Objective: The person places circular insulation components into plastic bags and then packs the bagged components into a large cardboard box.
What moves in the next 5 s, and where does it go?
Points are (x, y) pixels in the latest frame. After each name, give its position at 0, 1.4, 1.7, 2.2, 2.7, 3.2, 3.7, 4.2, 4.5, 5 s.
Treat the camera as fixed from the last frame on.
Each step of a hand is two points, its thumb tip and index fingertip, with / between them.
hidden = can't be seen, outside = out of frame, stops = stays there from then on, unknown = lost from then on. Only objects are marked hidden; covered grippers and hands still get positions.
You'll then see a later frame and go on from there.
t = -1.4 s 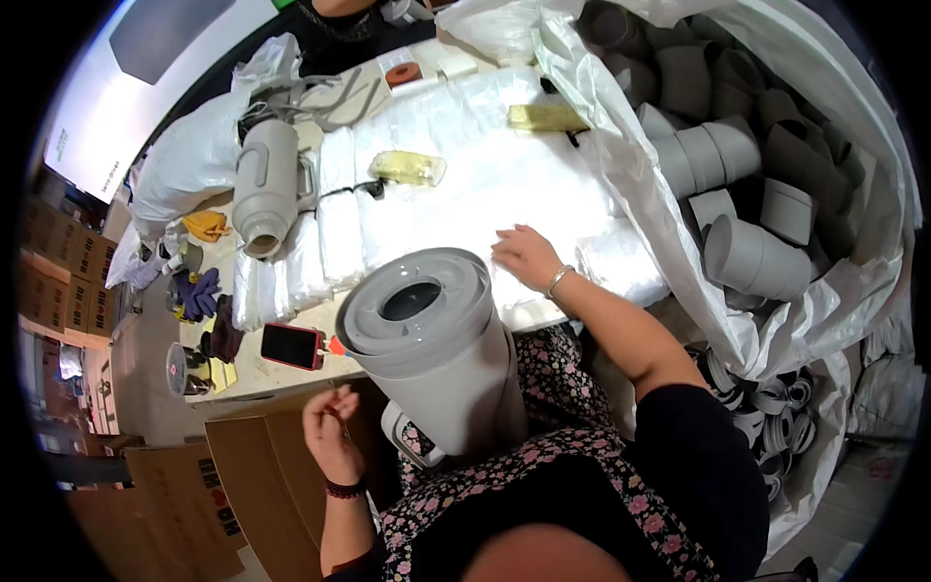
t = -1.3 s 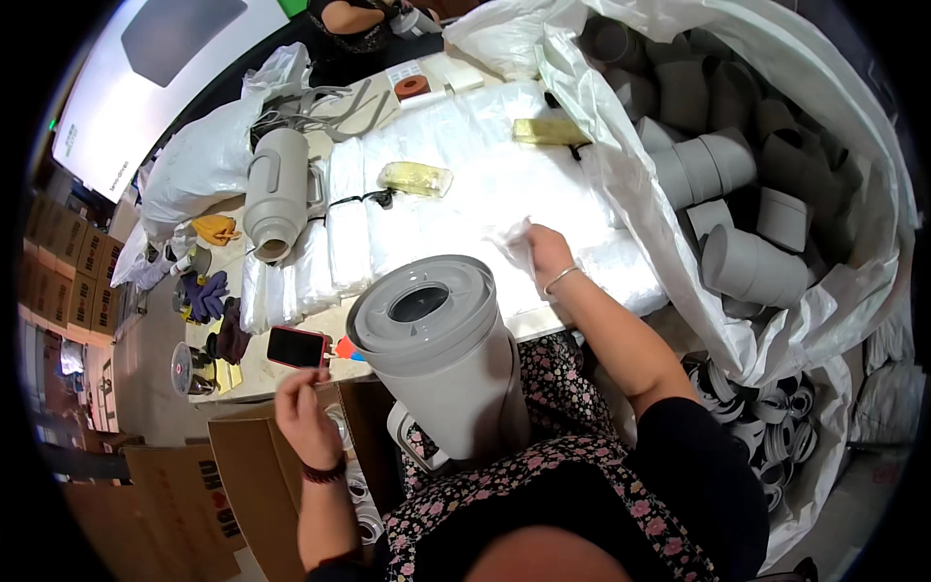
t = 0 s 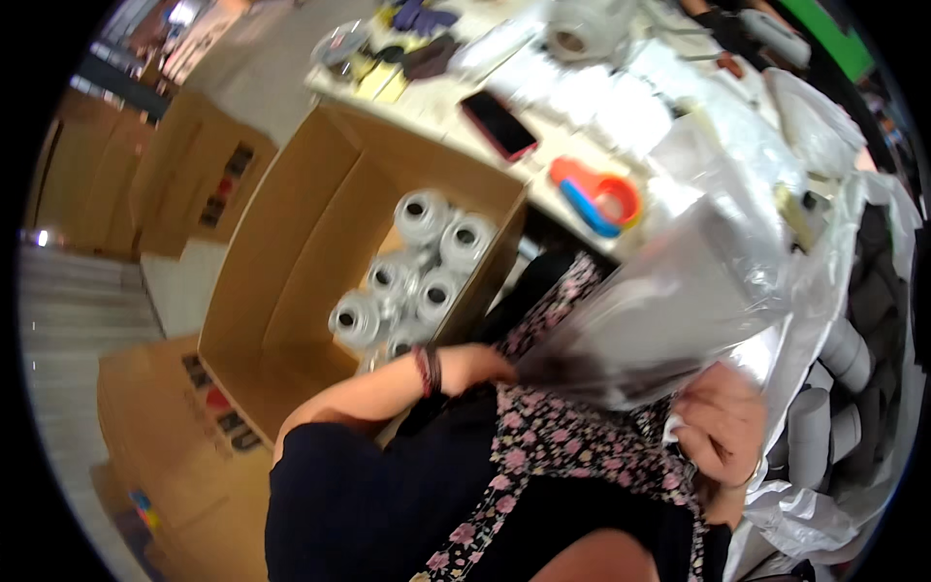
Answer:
gray thermos shell with handle: (647, 313) (384, 298) (390, 308) hidden hidden hidden hidden hidden hidden hidden
gray thermos shell with handle: (585, 26) (585, 26) (585, 26) (585, 26) (696, 89) (663, 404) (680, 360) (703, 409) (707, 457) (724, 380)
round gray thermos base: hidden hidden hidden hidden hidden hidden hidden (639, 536) (762, 490) (785, 387)
clear plastic bag: (676, 276) (386, 303) (392, 311) hidden hidden hidden hidden hidden hidden hidden
left hand: (488, 391)/(516, 385) (395, 314)/(389, 295) (395, 317)/(392, 301) (564, 64)/(548, 27) (636, 97)/(644, 45) (654, 394)/(706, 348) (683, 376)/(713, 338) (678, 396)/(687, 368) (668, 454)/(675, 428) (685, 369)/(680, 341)
right hand: (678, 433)/(677, 408) (725, 368)/(729, 374) (705, 371)/(714, 368) (648, 376)/(674, 356) (667, 369)/(686, 355) (630, 494)/(638, 498) (559, 518)/(560, 528) (611, 516)/(608, 524) (722, 528)/(730, 538) (786, 406)/(788, 407)

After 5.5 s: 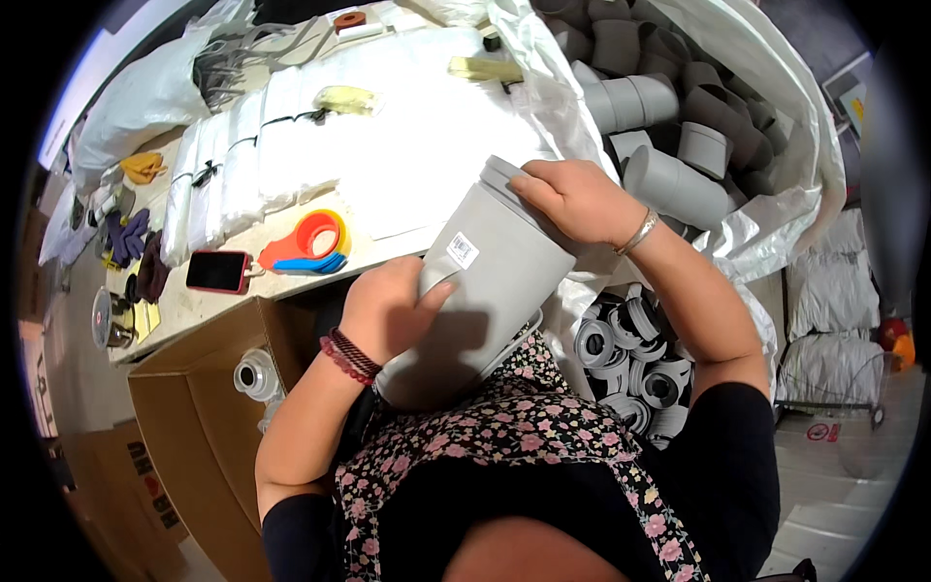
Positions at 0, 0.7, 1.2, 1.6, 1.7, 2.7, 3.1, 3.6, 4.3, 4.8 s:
gray thermos shell with handle: (473, 291) (499, 286) (367, 275) (377, 245) stops
round gray thermos base: (531, 204) (562, 230) (341, 202) (369, 170) stops
clear plastic bag: hidden hidden hidden (425, 154) (434, 140) (346, 127) (358, 210) (349, 233) stops
left hand: (438, 285)/(419, 272) (420, 320)/(419, 275) (328, 342)/(332, 336) (288, 298)/(285, 285) (263, 257)/(259, 246) (296, 203)/(303, 204) (322, 361)/(322, 357) (353, 389)/(348, 388) stops
right hand: (521, 183)/(529, 190) (564, 154)/(531, 180) (433, 194)/(431, 180) (439, 168)/(433, 169) (451, 137)/(439, 144) (462, 204)/(461, 208) (475, 313)/(470, 303) (477, 323)/(471, 311) stops

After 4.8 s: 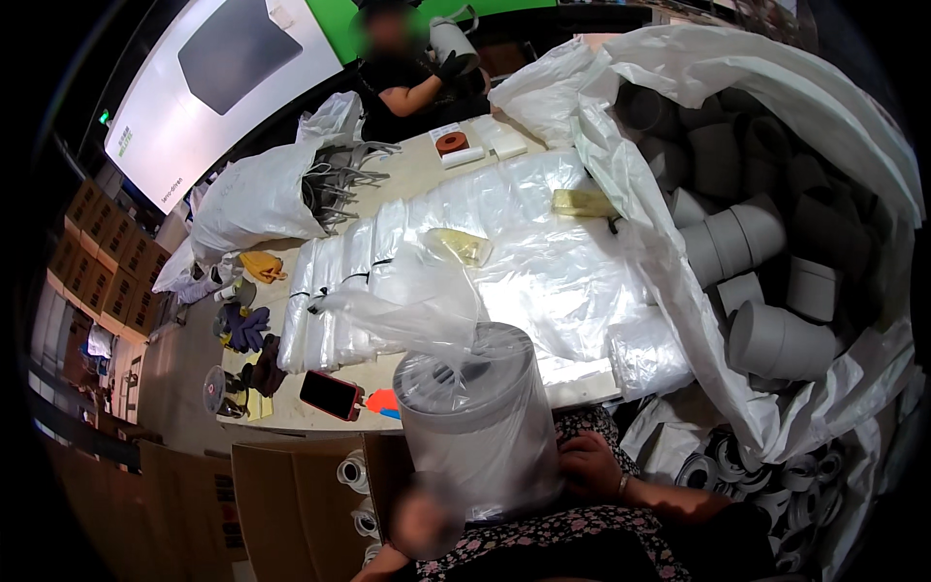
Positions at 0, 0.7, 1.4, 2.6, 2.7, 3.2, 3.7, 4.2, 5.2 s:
gray thermos shell with handle: (474, 425) (474, 417) (476, 424) (287, 418) (200, 485) outside (283, 492) (285, 483) (324, 480)
clear plastic bag: (458, 381) (473, 370) (473, 371) (301, 374) (220, 442) outside (309, 489) (324, 491) hidden
left hand: (446, 513)/(441, 512) (453, 503)/(441, 506) (456, 510)/(447, 506) (293, 473)/(285, 449) (231, 507)/(217, 488) (308, 566)/(304, 563) (335, 466)/(336, 464) (304, 495)/(294, 498) (310, 465)/(298, 463)
right hand: (566, 482)/(561, 469) (547, 49)/outside (543, 50)/outside (742, 232)/(749, 207) (748, 207)/(759, 179) (810, 258)/(813, 235) (632, 420)/(622, 406) (592, 445)/(597, 410) (539, 394)/(540, 363)

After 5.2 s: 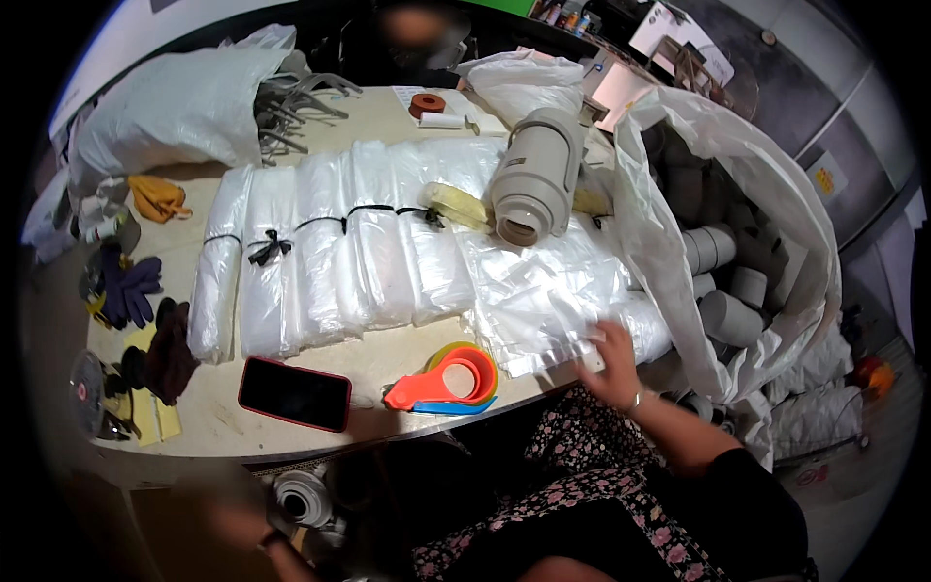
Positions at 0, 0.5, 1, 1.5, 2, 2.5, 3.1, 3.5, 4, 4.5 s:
gray thermos shell with handle: (535, 175) (597, 176) (728, 382) (630, 442) (661, 419) (668, 421) (650, 423) (638, 413) (513, 437) (545, 406)
round gray thermos base: hidden hidden hidden hidden hidden (694, 467) (658, 368) (642, 339) (463, 400) (522, 337)
left hand: (224, 494)/(207, 493) (489, 482)/(482, 479) (579, 505)/(520, 431) (630, 479)/(608, 463) (650, 472)/(635, 448) (652, 462)/(638, 432) (627, 475)/(618, 457) (617, 460)/(604, 434) (493, 526)/(483, 511) (484, 473)/(477, 456)
right hand: (577, 366)/(584, 335) (617, 199)/(615, 179) (711, 406)/(714, 395) (633, 494)/(632, 498) (602, 462)/(601, 467) (738, 441)/(727, 431) (703, 420)/(697, 367) (691, 374)/(672, 339) (547, 361)/(540, 364) (579, 287)/(566, 290)

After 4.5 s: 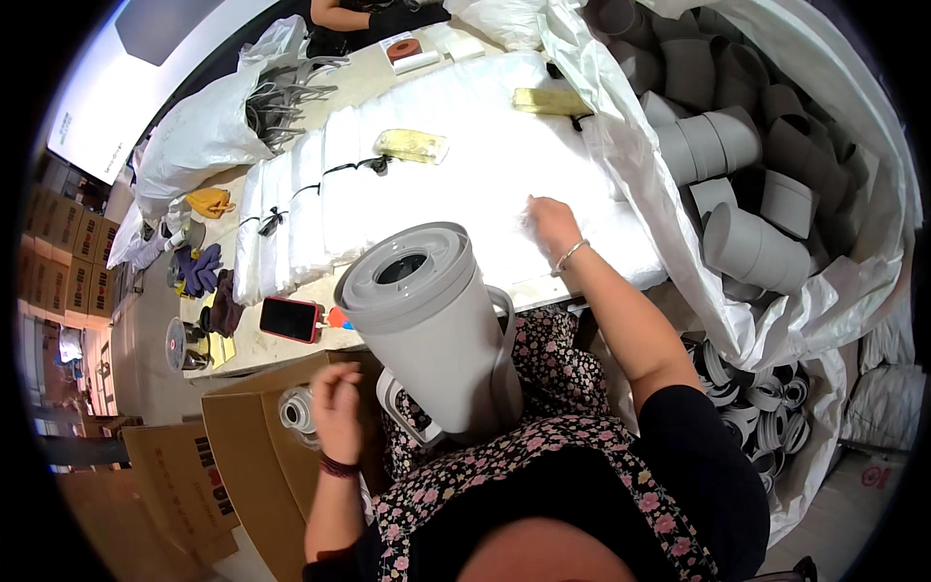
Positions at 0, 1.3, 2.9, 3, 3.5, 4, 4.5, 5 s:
gray thermos shell with handle: (433, 335) (472, 334) (300, 412) (300, 413) hidden hidden hidden hidden
round gray thermos base: (403, 271) (454, 263) hidden hidden hidden hidden hidden hidden
clear plastic bag: (516, 221) (481, 274) (300, 413) (300, 413) hidden hidden hidden hidden
gray plastic cup cap: hidden hidden hidden hidden (761, 196) (707, 221) (428, 318) (315, 361)
gray plastic cup cap: hidden hidden hidden hidden hidden (738, 260) (464, 361) (370, 376)
gray plastic cup cap: hidden hidden hidden hidden hidden (748, 284) (499, 400) (413, 394)
gray plastic cup cap: hidden hidden hidden hidden hidden (718, 129) (718, 129) (686, 89)
gray plastic cup cap: hidden hidden hidden hidden hidden (688, 135) (688, 135) (661, 140)
stack of gray plastic cup caps: (692, 150) (692, 150) (692, 150) (692, 150) (692, 150) (692, 150) (692, 150) (632, 195)
left hand: (346, 386)/(346, 372) (441, 481)/(444, 463) (296, 403)/(288, 391) (308, 403)/(300, 390) (416, 365)/(412, 340) (589, 350)/(602, 307) (396, 340)/(444, 314) (308, 390)/(331, 350)
right hand: (520, 201)/(508, 206) (545, 418)/(537, 403) (647, 286)/(656, 259) (678, 276)/(686, 245) (756, 238)/(772, 179) (716, 264)/(717, 185) (674, 162)/(667, 162) (648, 208)/(652, 162)

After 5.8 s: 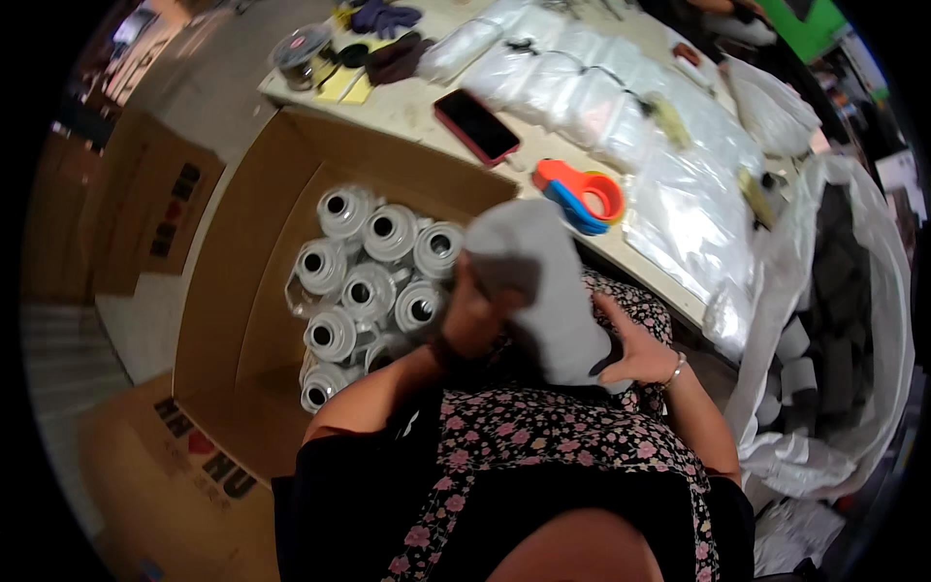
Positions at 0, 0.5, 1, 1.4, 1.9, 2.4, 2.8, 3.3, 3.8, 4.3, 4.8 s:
gray plastic cup cap: (516, 247) (383, 180) (372, 221) stops
gray plastic cup cap: (550, 298) (529, 301) (537, 292) (515, 296) (459, 231) (445, 247) (429, 245) stops
gray plastic cup cap: (567, 335) (562, 330) (555, 325) (550, 320) (535, 209) (572, 206) (322, 200) stops
gray plastic cup cap: hidden hidden hidden hidden (555, 330) (555, 330) (555, 330) (531, 281) (300, 272) (277, 268) (277, 268)
gray plastic cup cap: hidden hidden hidden hidden hidden (594, 338) (594, 338) (584, 331) (571, 323) (328, 295) (325, 286)
stack of gray plastic cup caps: (582, 364) hidden hidden hidden hidden hidden hidden hidden (568, 368) (525, 298) (491, 322)
left hand: (499, 290)/(491, 253) (380, 189)/(363, 164) (508, 334)/(528, 244) (516, 325)/(512, 234) (479, 271)/(436, 202) (460, 269)/(445, 223) (332, 200)/(302, 185) (463, 303)/(467, 217) (320, 270)/(292, 255) (363, 319)/(325, 255) (474, 380)/(470, 308)
right hand: (594, 381)/(591, 296) (542, 354)/(547, 260) (556, 353)/(560, 260) (554, 361)/(555, 268) (544, 249)/(571, 185) (600, 236)/(614, 190) (605, 334)/(600, 257) (576, 341)/(557, 250) (579, 396)/(590, 298) (544, 353)/(520, 251) (504, 368)/(485, 243)

